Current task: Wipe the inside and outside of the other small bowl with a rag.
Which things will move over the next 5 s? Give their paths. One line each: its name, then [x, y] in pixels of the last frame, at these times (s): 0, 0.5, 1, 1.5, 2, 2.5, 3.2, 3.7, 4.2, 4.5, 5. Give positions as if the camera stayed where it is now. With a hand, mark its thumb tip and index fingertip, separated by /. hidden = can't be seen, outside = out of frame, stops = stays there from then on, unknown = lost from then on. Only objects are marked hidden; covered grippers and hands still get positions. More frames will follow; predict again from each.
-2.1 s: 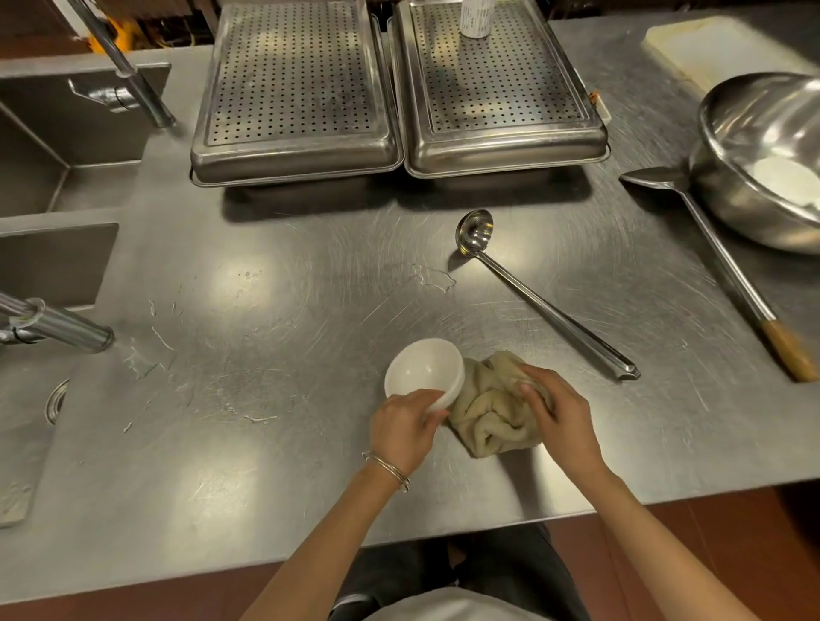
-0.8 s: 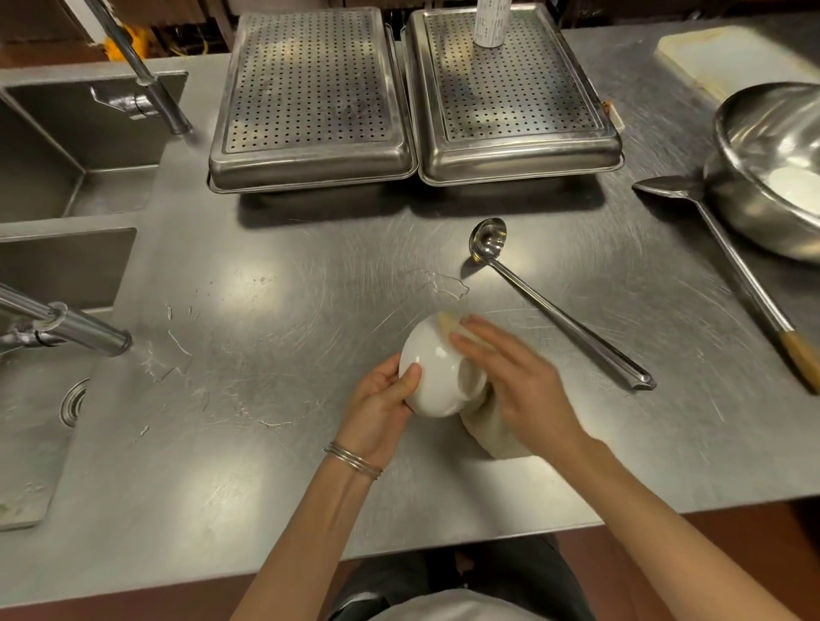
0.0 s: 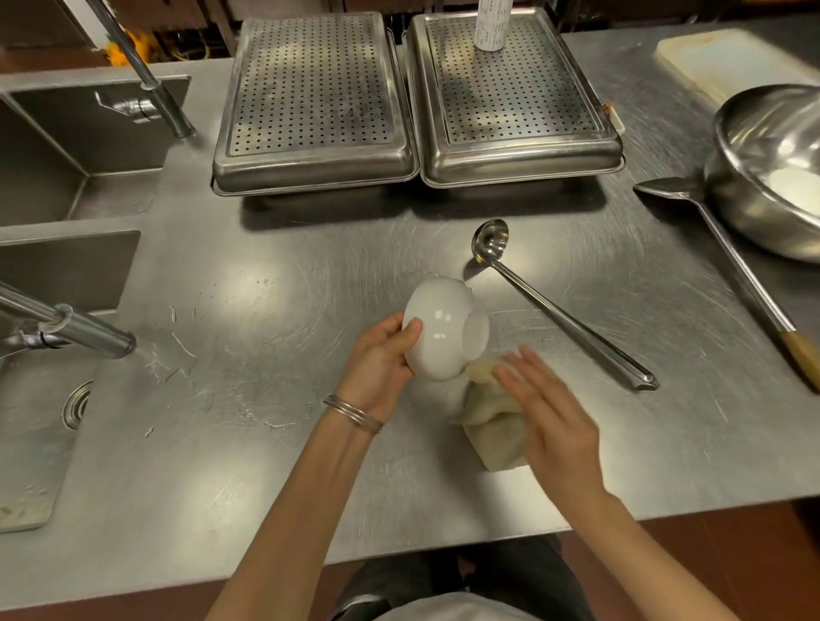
small white bowl: [445, 329] [464, 391] [463, 415] [455, 388] [456, 391] [453, 360] [446, 359] [430, 349] [452, 346] [440, 339] [468, 361]
beige rag: [495, 416] [508, 420] [517, 438] [493, 438] [492, 436] [494, 415] [486, 421] [485, 419] [492, 420] [492, 424] [498, 406]
left hand: [419, 321]/[435, 313] [448, 397]/[455, 392] [448, 404]/[462, 397] [455, 398]/[458, 381] [454, 395]/[457, 376] [431, 365]/[443, 346] [451, 374]/[434, 331] [422, 344]/[418, 327] [446, 355]/[439, 322] [446, 357]/[431, 321] [454, 401]/[470, 384]
right hand: [521, 390]/[505, 365] [520, 370]/[496, 339] [483, 415]/[481, 391] [485, 387]/[473, 356] [478, 368]/[474, 338] [498, 351]/[496, 323] [493, 379]/[495, 350] [489, 398]/[484, 366] [492, 363]/[495, 338] [492, 392]/[486, 366] [489, 348]/[482, 351]

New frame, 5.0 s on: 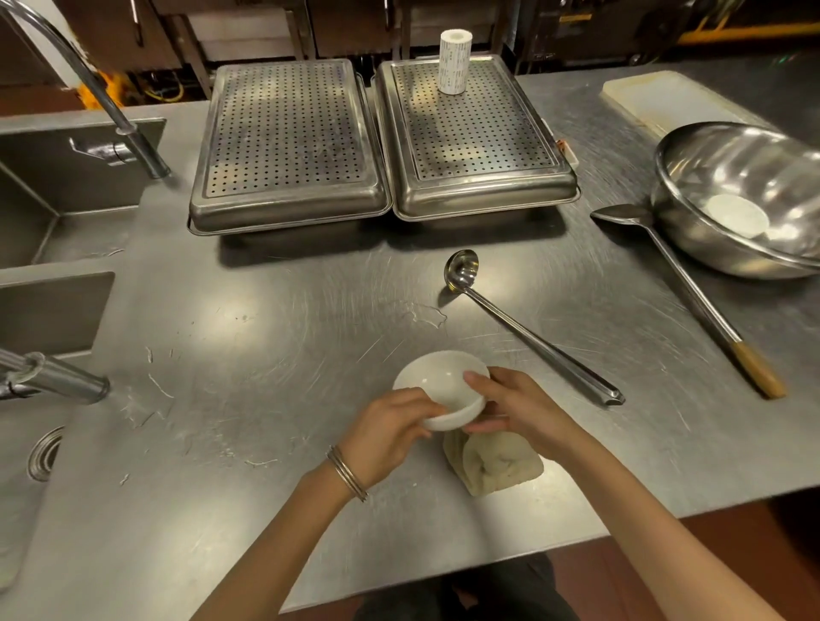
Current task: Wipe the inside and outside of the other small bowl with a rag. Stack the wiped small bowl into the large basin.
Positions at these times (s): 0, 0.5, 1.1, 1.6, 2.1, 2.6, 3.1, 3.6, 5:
small white bowl: [443, 388] [535, 388] outside outside outside [762, 200] [712, 220] [698, 226] [716, 214]
left hand: [432, 428]/[446, 411] [473, 403]/[452, 364] [747, 432]/[691, 385] outside/[794, 327] outside/[793, 237] [792, 242]/[756, 239] [778, 250]/[756, 244] [777, 249]/[754, 250] [637, 404]/[603, 363]
right hand: [463, 375]/[457, 378] [575, 403]/[561, 360] outside outside outside outside/[814, 164] [763, 189]/[748, 186] [748, 201]/[733, 196] [736, 357]/[706, 322]

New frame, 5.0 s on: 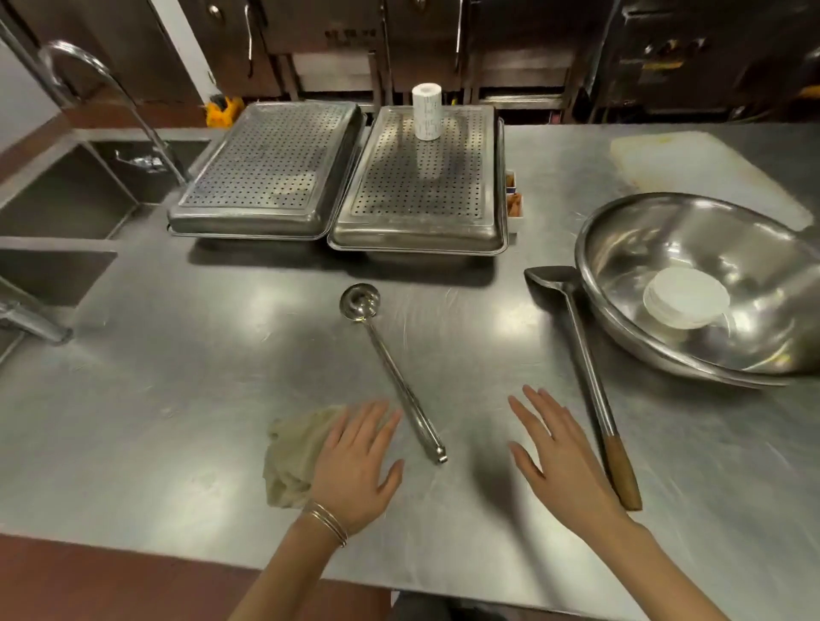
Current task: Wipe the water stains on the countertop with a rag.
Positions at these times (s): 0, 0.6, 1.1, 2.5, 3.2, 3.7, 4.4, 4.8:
beige rag: [296, 455] [296, 455] [333, 466] [316, 334] [295, 286] [288, 308] [248, 440] [267, 493]
left hand: [400, 460]/[396, 412] [253, 488]/[252, 447] [234, 468]/[247, 429] [253, 421]/[264, 392] [252, 424]/[263, 391] [203, 425]/[220, 399] [70, 472]/[74, 448] [67, 473]/[73, 448]
right hand: [513, 440]/[511, 399] [339, 455]/[342, 423] [270, 487]/[293, 457] [275, 362]/[288, 319] [267, 295]/[267, 277] [253, 319]/[258, 296] [174, 457]/[208, 430] [191, 505]/[234, 483]

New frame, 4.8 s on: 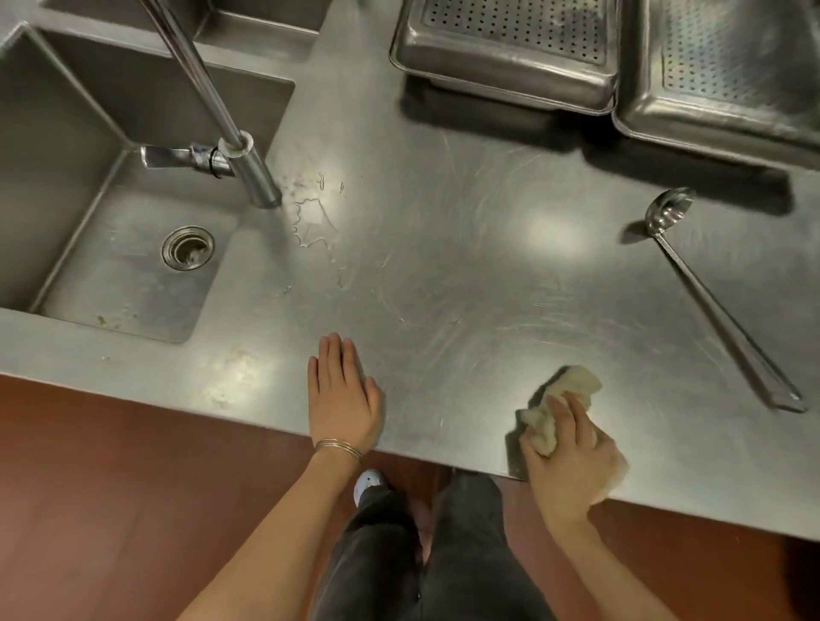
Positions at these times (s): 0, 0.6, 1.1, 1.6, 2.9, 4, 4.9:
beige rag: [557, 416] [410, 319] [397, 294] [387, 209] [420, 117] [350, 178] [363, 210]
left hand: [368, 376]/[343, 346] [348, 356]/[348, 329] [349, 356]/[350, 327] [346, 357]/[350, 325] [425, 310]/[426, 269] [337, 355]/[335, 316] [332, 359]/[328, 320]
right hand: [528, 428]/[550, 407] [402, 352]/[394, 320] [393, 326]/[380, 297] [386, 235]/[380, 208] [403, 117]/[415, 97] [335, 186]/[334, 160] [341, 223]/[352, 199]

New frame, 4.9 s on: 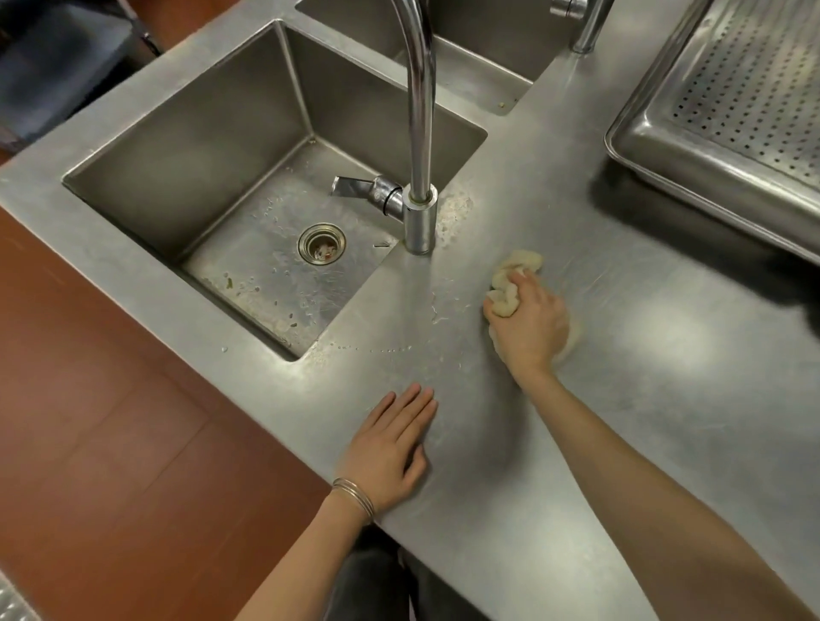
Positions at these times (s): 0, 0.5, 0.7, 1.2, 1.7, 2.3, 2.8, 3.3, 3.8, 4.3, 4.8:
beige rag: [512, 293] [457, 315] [554, 335] [359, 307] [441, 371] [248, 380] [450, 343] [615, 389] [730, 509] [537, 540] [392, 393]
left hand: [423, 445]/[434, 399] [418, 447]/[435, 413] [391, 461]/[412, 432] [254, 434]/[272, 390] [240, 431]/[271, 393] [164, 399]/[182, 358] [272, 420]/[295, 379] [353, 408]/[373, 366] [467, 426]/[489, 391] [448, 427]/[469, 394] [302, 437]/[327, 402]
right hand: [485, 299]/[505, 277] [431, 317]/[442, 283] [537, 323]/[557, 304] [336, 335]/[353, 310] [415, 359]/[442, 345] [239, 423]/[235, 376] [417, 346]/[447, 343] [581, 383]/[616, 394] [713, 508]/[738, 493] [534, 568]/[553, 527] [370, 435]/[389, 397]

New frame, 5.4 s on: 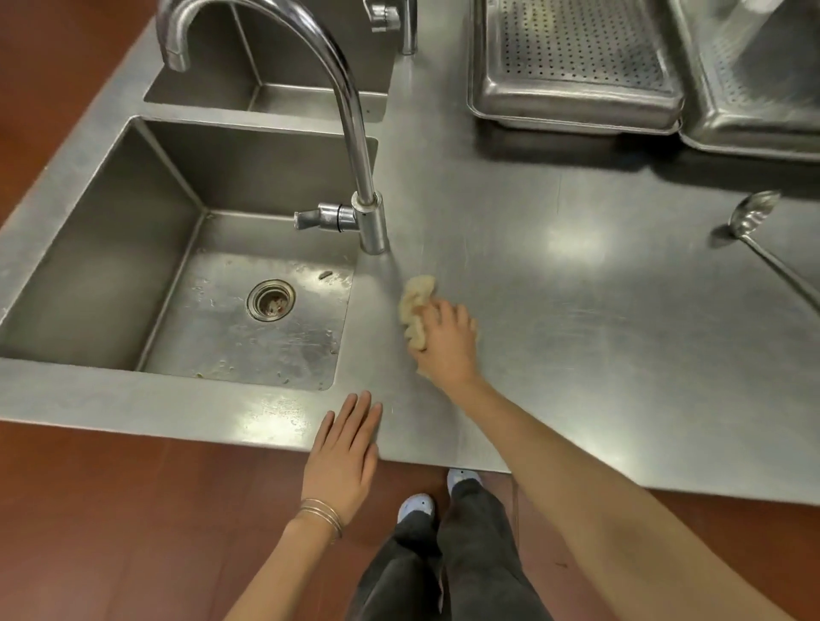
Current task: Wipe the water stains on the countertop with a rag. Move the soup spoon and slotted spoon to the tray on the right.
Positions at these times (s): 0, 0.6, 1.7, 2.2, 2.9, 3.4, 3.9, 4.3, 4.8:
beige rag: [416, 311] [464, 380] [464, 380] [464, 380] [464, 380] [464, 380] [464, 380] hidden hidden
steel soup ladle: [779, 266] [779, 266] [779, 266] [779, 266] [779, 266] [775, 296] [783, 335] [764, 335] [806, 341]
left hand: [370, 441]/[377, 405] [505, 346]/[505, 314] outside outside outside outside outside outside outside
right hand: [419, 361]/[425, 326] [598, 374]/[591, 326] outside outside outside outside outside outside outside

